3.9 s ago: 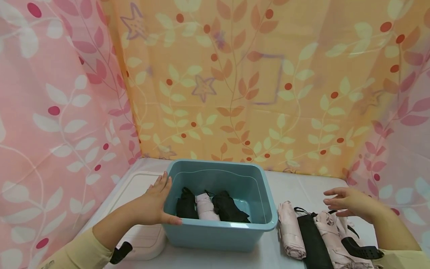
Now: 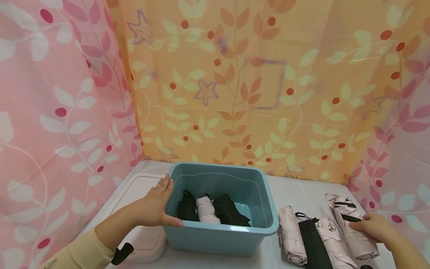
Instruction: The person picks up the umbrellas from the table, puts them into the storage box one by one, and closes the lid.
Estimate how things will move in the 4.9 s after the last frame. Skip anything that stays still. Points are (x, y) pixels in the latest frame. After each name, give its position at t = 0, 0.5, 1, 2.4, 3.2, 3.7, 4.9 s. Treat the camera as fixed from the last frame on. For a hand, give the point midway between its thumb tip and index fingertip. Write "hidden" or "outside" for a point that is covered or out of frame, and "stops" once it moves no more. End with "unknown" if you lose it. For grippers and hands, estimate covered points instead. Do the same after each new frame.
pink umbrella with black strap: (354, 229) (334, 193) (301, 176) (211, 179) (201, 186) (199, 189) (200, 204)
right hand: (356, 231) (336, 193) (302, 174) (211, 177) (202, 184) (199, 187) (200, 188)

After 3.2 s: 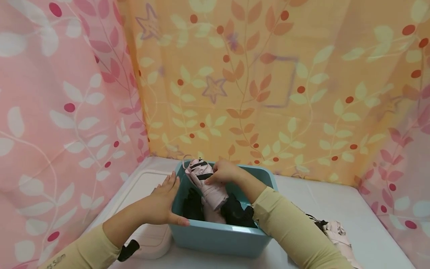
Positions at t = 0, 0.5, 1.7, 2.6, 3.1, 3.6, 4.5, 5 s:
pink umbrella with black strap: (208, 185) (205, 188) (206, 203) (201, 204) (205, 207) (204, 209) (203, 209) (207, 207)
right hand: (209, 183) (206, 186) (206, 187) (208, 210) (206, 198) (196, 198) (200, 196) (206, 183)

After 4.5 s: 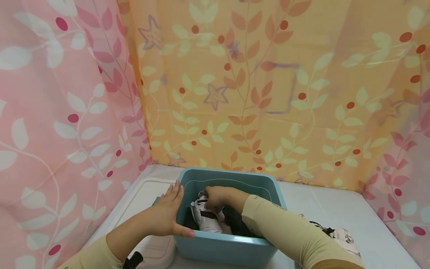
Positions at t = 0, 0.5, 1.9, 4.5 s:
pink patterned umbrella: (347, 244) (347, 244) (347, 244) (358, 223)
right hand: (203, 203) (209, 190) (303, 198) (361, 216)

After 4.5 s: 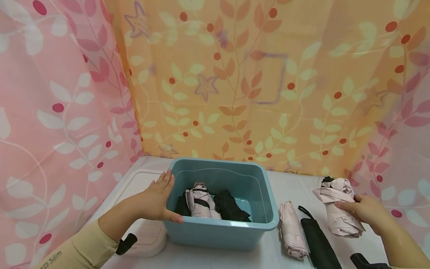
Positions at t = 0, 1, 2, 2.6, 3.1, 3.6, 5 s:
pink patterned umbrella: (340, 208) (253, 170) (222, 183) (224, 194) (223, 203) stops
right hand: (343, 202) (251, 165) (220, 180) (222, 189) (222, 181) (221, 178) (312, 190)

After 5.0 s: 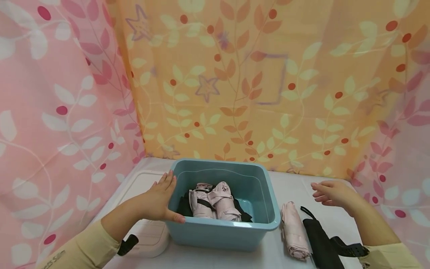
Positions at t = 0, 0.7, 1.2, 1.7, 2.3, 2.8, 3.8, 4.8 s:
black umbrella in sleeve: (322, 245) (322, 245) hidden hidden (320, 226) (312, 192) (232, 173) (198, 188)
right hand: (313, 190) (325, 235) unknown

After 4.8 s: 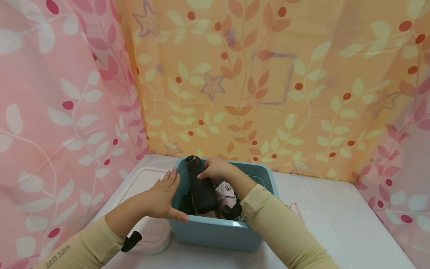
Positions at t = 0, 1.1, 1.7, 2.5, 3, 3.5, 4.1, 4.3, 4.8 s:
black umbrella in sleeve: (202, 187) (192, 201) stops
pale pink rolled umbrella: (294, 211) (294, 211) (294, 211) (294, 211) (294, 211) (294, 211) (292, 231) (292, 231) (300, 194)
right hand: (200, 179) (201, 174) (222, 161) (280, 171) (301, 202) (301, 226) (292, 225) (291, 224) (300, 186)

